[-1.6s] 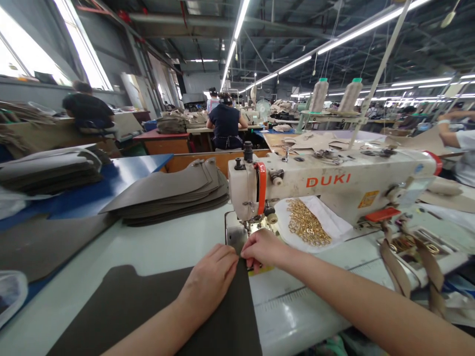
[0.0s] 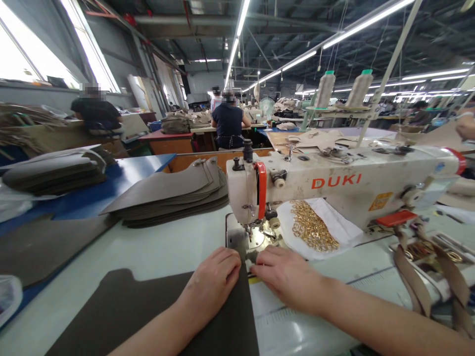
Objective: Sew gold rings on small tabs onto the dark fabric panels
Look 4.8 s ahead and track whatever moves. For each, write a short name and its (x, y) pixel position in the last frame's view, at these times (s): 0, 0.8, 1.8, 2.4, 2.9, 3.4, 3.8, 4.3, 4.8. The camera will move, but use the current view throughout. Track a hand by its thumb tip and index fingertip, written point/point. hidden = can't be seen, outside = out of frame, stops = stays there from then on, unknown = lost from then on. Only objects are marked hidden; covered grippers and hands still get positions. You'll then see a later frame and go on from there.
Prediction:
dark fabric panel: (160, 318) (161, 310) (160, 315) (182, 280) (186, 272) (187, 268) (182, 280) (181, 279) (182, 270)
small dark tab with gold ring: (246, 266) (242, 273) (243, 263) (250, 240) stops
left hand: (238, 263)/(242, 273) (239, 262)/(243, 271) (239, 263)/(246, 268) (248, 240)/(253, 246) (248, 235)/(252, 239) (247, 234)/(251, 239) (245, 240)/(251, 240) (240, 247)/(251, 242) (242, 245)/(252, 241)
right hand: (259, 278)/(255, 279) (246, 299)/(244, 300) (247, 284)/(244, 280) (255, 263)/(253, 259) (257, 257)/(254, 255) (256, 255)/(255, 254) (256, 258)/(254, 255) (255, 264)/(254, 260) (255, 259)/(254, 258)

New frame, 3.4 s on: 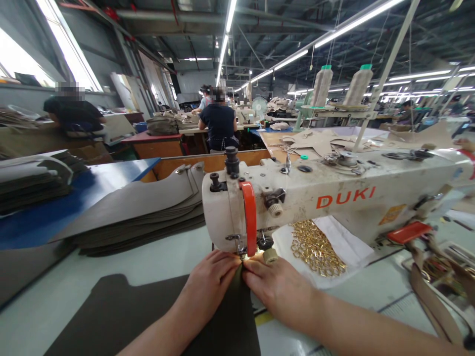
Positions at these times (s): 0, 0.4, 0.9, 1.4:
dark fabric panel: (156, 321) (148, 340) (148, 338) (150, 323)
left hand: (238, 262)/(244, 266) (235, 270)/(243, 268) (229, 279)/(243, 269) (232, 276)/(244, 267)
right hand: (250, 287)/(248, 285) (250, 291)/(247, 287) (249, 299)/(248, 295) (248, 293)/(247, 291)

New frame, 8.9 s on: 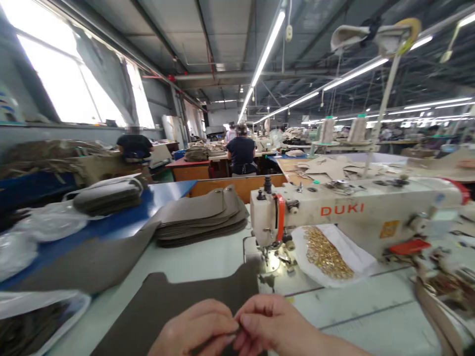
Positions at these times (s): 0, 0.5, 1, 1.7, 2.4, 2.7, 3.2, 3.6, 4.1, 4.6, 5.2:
small dark fabric tab: (237, 319) (263, 280) (255, 273) (257, 276) (257, 279) (260, 278) (262, 282) (260, 282) (255, 285) (254, 291) (257, 285)
gold ring: hidden hidden hidden (303, 254) (264, 271) (262, 274) (264, 278) (261, 281) (258, 282) (255, 290) (255, 286)
right hand: (239, 318)/(232, 329) (288, 278)/(282, 282) (297, 234)/(299, 233) (302, 253)/(299, 256) (265, 279)/(266, 271) (264, 280)/(265, 277) (266, 283)/(266, 282) (264, 287)/(263, 285) (257, 281)/(259, 283) (254, 300)/(258, 290) (260, 288)/(266, 290)

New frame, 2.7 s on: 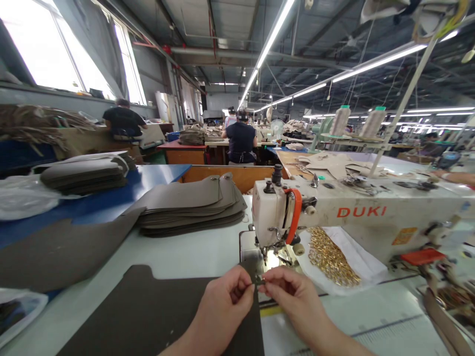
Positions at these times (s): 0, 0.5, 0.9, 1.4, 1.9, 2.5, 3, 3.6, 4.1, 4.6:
dark fabric panel: (167, 316) (167, 316) (167, 316) (167, 316) (167, 316) (167, 316) (167, 316) (172, 319) (177, 342) (186, 346)
small dark fabric tab: (257, 282) (259, 286) (258, 287) (251, 290) (250, 297) (254, 290) (254, 290) (262, 288) (261, 285) (262, 283)
gold ring: (260, 279) (262, 282) (258, 286) (256, 287) (251, 296) (252, 291) (252, 290) (256, 289) (256, 285) hidden
left hand: (250, 289)/(249, 297) (256, 292)/(254, 301) (256, 297)/(254, 300) (259, 290)/(251, 288) (246, 308)/(248, 301) (253, 298)/(246, 292) (249, 294)/(250, 295) (241, 286)/(248, 275) (251, 300)/(256, 288) (259, 286)/(262, 298)
right hand: (264, 287)/(263, 282) (264, 289)/(265, 287) (262, 293)/(261, 291) (255, 287)/(256, 288) (250, 310)/(255, 297) (257, 294)/(264, 297) (257, 298)/(261, 290) (268, 295)/(269, 297) (260, 288)/(263, 290) (265, 282)/(265, 288)

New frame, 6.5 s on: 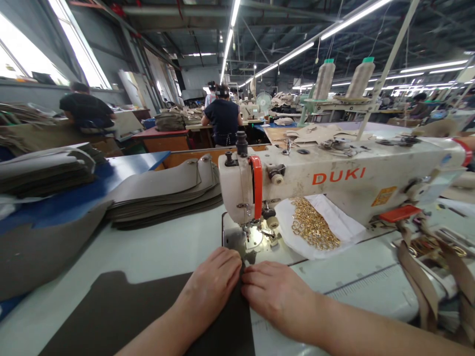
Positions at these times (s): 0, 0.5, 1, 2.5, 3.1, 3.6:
dark fabric panel: (152, 319) (150, 322) (150, 325) (176, 283) (174, 280) (175, 271)
small dark fabric tab: (243, 271) (242, 265) (242, 263) (247, 237) stops
left hand: (241, 264)/(244, 274) (240, 264)/(244, 274) (237, 263)/(246, 268) (244, 235)/(250, 240) (236, 251)/(248, 243) (235, 250)/(248, 242)
right hand: (244, 299)/(244, 300) (247, 294)/(242, 287) (247, 289)/(244, 284) (255, 257)/(251, 254) (253, 266)/(250, 264) (252, 263)/(253, 263)

